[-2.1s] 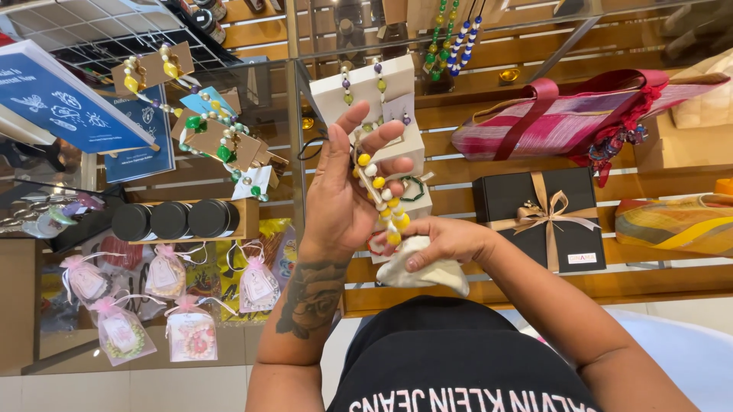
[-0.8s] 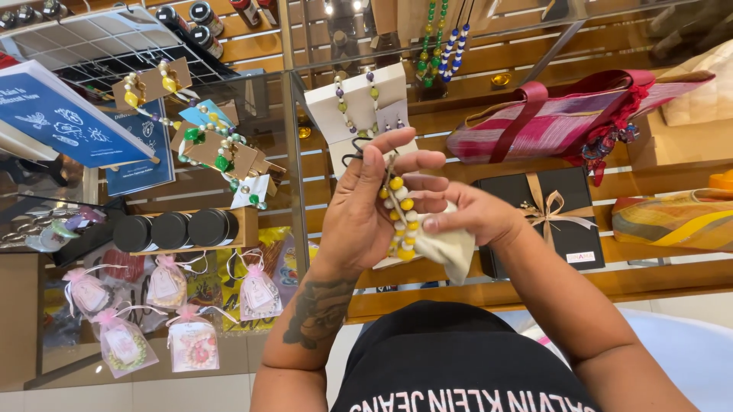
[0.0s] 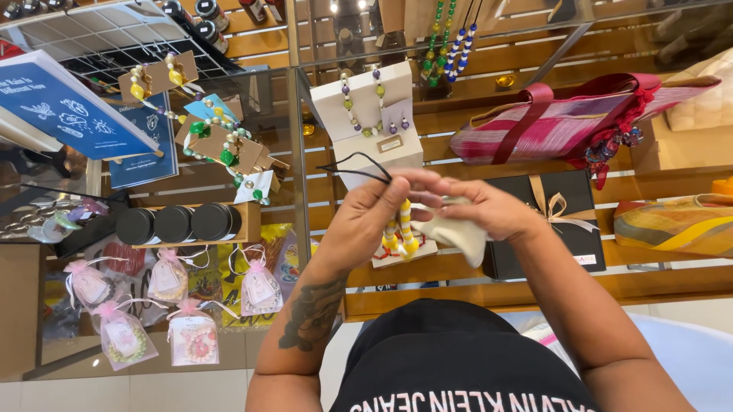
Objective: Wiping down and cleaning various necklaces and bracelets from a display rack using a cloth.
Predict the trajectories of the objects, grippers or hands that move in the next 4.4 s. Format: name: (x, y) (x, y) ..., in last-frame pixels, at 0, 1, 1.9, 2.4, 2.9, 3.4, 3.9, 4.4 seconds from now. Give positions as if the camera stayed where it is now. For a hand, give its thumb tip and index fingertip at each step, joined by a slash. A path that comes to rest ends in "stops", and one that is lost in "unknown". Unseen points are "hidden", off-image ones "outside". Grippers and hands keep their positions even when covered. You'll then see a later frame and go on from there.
yellow and white bead necklace with black cord: (400, 227) (415, 223) (418, 229) (433, 189) (450, 195) (463, 117) (432, 45) (421, 30)
white cleaning cloth: (456, 233) (446, 236) (451, 199) (495, 163) (514, 166) (528, 80) (491, 7) outside
left hand: (402, 177)/(434, 172) (421, 246)/(431, 248) (402, 154)/(421, 157) (441, 130)/(456, 134) (478, 113)/(492, 98) outside outside outside
right hand: (442, 217)/(427, 197) (426, 233)/(424, 236) (434, 215)/(429, 208) (465, 184)/(467, 172) (506, 151)/(506, 137) (519, 42)/(515, 38) outside outside

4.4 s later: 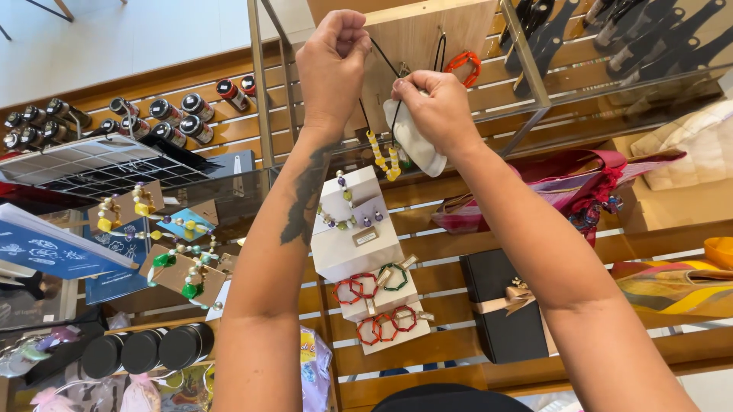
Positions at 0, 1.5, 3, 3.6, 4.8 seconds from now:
white cleaning cloth: (415, 140) (419, 191) (429, 303) (405, 346) (456, 370)
left hand: (365, 45)/(366, 24) (366, 78)/(366, 73) (423, 288)/(408, 263) (383, 318)/(373, 302) (436, 366)/(421, 350)
right hand: (400, 86)/(394, 97) (404, 163)/(400, 159) (425, 290)/(422, 258) (410, 346)/(407, 309) (454, 362)/(458, 346)

